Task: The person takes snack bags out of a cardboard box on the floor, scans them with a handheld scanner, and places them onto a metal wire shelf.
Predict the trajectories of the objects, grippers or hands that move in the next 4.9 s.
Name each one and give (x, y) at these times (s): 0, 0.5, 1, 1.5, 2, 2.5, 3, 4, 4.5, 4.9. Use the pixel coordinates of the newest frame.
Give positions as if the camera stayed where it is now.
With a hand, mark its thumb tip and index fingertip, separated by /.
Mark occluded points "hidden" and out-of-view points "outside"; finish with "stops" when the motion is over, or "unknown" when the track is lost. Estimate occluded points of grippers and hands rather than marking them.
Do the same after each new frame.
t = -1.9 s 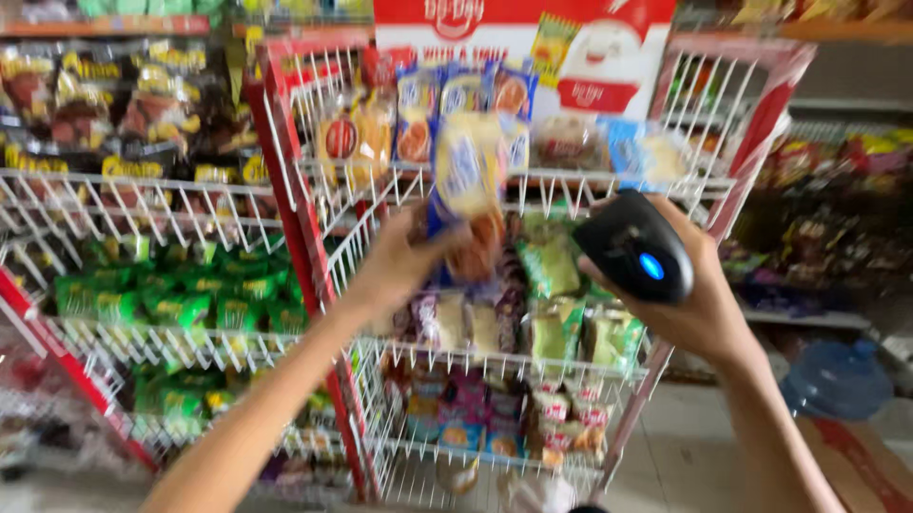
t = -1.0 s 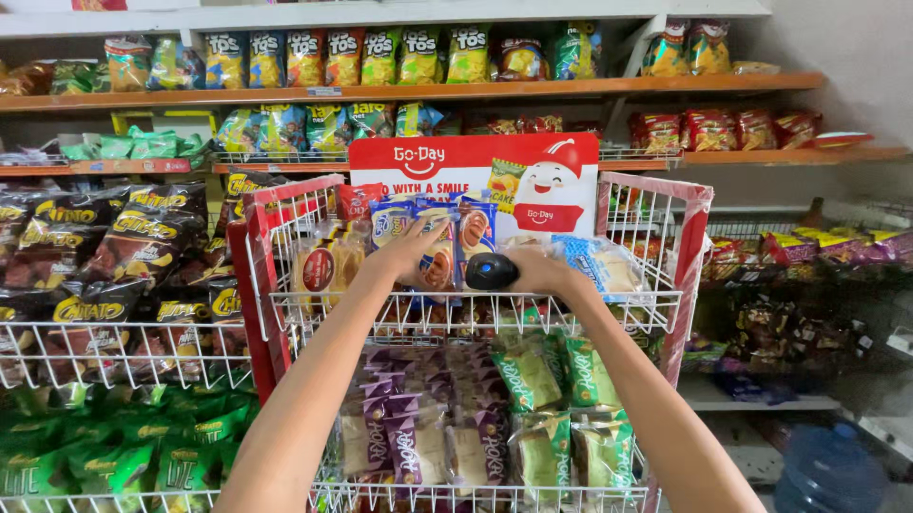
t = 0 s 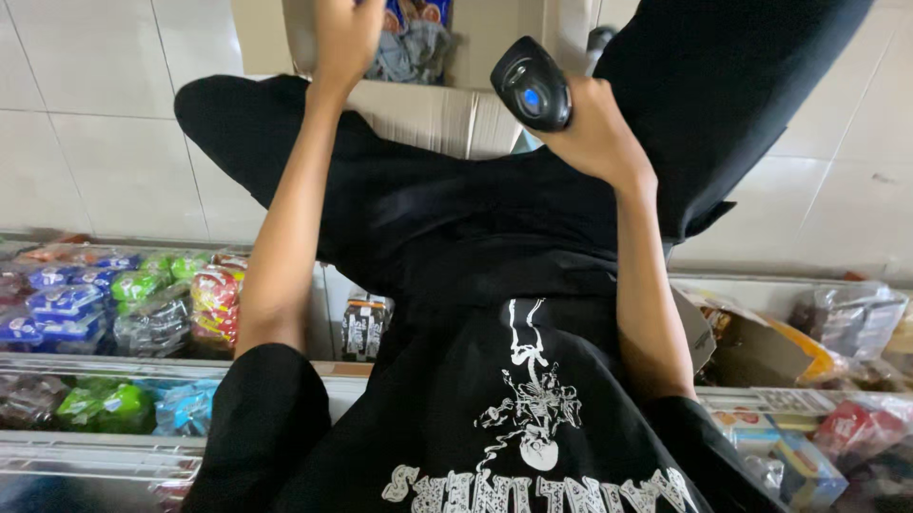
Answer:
black handheld barcode scanner: (532, 86) (485, 82) (478, 101) (517, 111) (516, 103) (512, 120) (525, 34) (459, 124) outside hidden
blue checked cloth: (411, 51) (400, 65) (420, 63) (512, 85) (475, 67) stops
blue and cream snack bag: hidden hidden hidden hidden hidden (482, 86) (469, 54) (401, 20) outside hidden
left hand: (398, 5)/(386, 8) (411, 108)/(401, 92) (436, 72)/(430, 66) (491, 79)/(493, 73) (406, 61)/(387, 41) (476, 90)/(480, 79) (471, 125)/(449, 46) (392, 46)/(379, 14) (433, 2)/outside unknown
right hand: (530, 118)/(540, 99) (477, 111)/(486, 104) (468, 119)/(475, 130) (501, 118)/(501, 127) (503, 115)/(505, 124) (496, 117)/(496, 130) (481, 77)/(492, 47) (496, 138)/(492, 127) outside unknown

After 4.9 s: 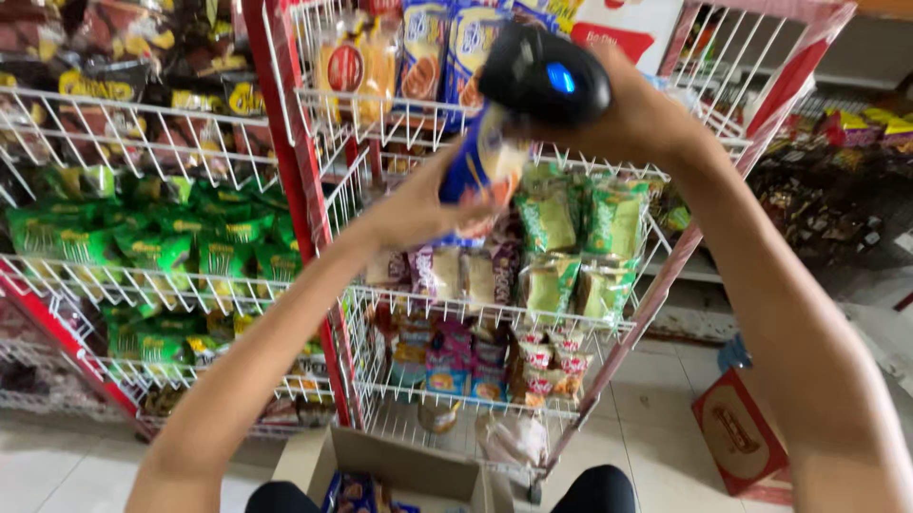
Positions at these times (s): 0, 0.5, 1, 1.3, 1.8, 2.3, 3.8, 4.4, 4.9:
black handheld barcode scanner: (544, 76) outside (513, 97) (521, 90) (518, 99) (514, 100) outside outside (487, 473)
blue and cream snack bag: (485, 168) outside (437, 29) (449, 35) (430, 38) (380, 95) stops
blue and cream snack bag: hidden hidden hidden hidden hidden hidden (402, 464) (406, 486) (452, 479)
left hand: (497, 211)/(493, 135) outside (464, 81)/outside (450, 106)/outside (450, 69)/(443, 1) (393, 88)/(373, 99) outside/(423, 512) (407, 503)/(408, 507) (440, 484)/(449, 478)
right hand: (522, 148)/(511, 103) (529, 37)/(542, 18) (527, 122)/(534, 111) (532, 120)/(538, 114) (530, 127)/(536, 123) (529, 123)/(531, 85) outside outside (469, 501)/(479, 463)

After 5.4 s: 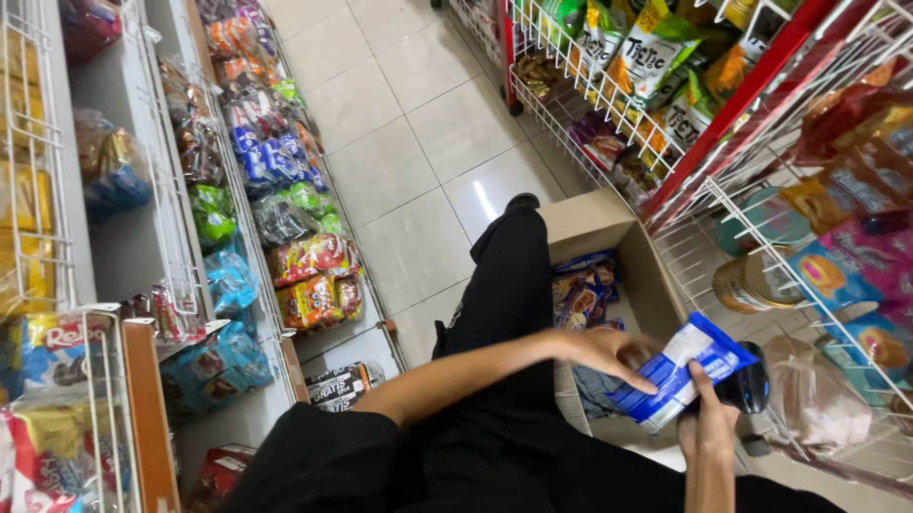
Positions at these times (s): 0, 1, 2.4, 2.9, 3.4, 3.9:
black handheld barcode scanner: (745, 382) (690, 365) outside hidden hidden hidden
blue and cream snack bag: (685, 373) (649, 275) outside hidden hidden hidden
left hand: (646, 400)/(671, 342) (629, 320)/(643, 280) outside unknown
right hand: (686, 370)/(715, 347) (658, 365)/(663, 377) outside unknown

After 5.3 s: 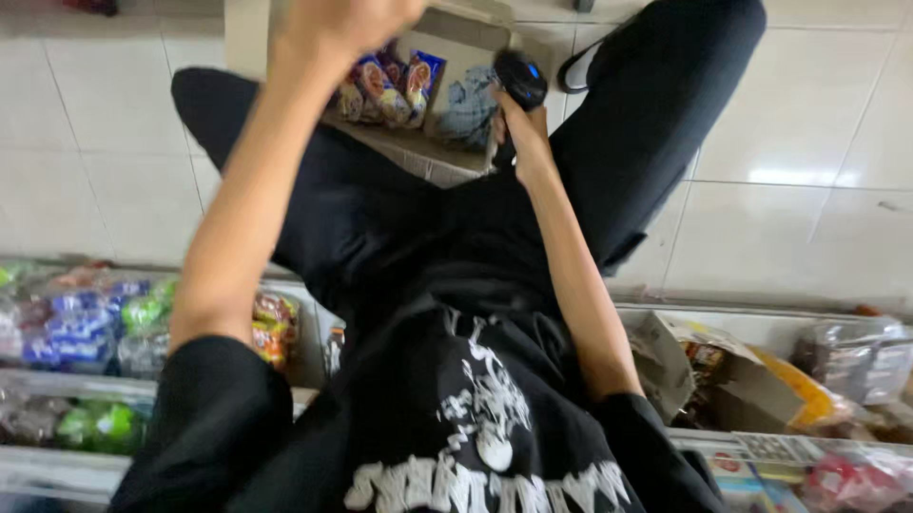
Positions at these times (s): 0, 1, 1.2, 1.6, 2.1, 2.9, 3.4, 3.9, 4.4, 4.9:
black handheld barcode scanner: (519, 81) (476, 138) (481, 142) (480, 140) (464, 125) (446, 136) (449, 139) (507, 109) (534, 76) (591, 57)
blue and cream snack bag: (382, 88) (382, 88) (351, 91) (348, 82) (403, 77) (394, 129) (372, 130) (417, 146) (507, 102) (599, 17)
left hand: (419, 53)/outside (394, 172)/(398, 144) (391, 156)/(387, 135) (386, 155)/(377, 120) (428, 117)/(403, 115) (421, 153)/(406, 111) (406, 156)/(398, 116) (433, 165)/(429, 137) (470, 162)/(450, 100) (495, 129)/(493, 83)
right hand: (483, 93)/(487, 106) (467, 158)/(474, 158) (472, 159)/(479, 158) (470, 153)/(480, 152) (454, 147)/(463, 138) (446, 154)/(454, 142) (443, 162)/(452, 155) (475, 125)/(478, 122) (493, 91)/(511, 96) (545, 60)/(553, 77)

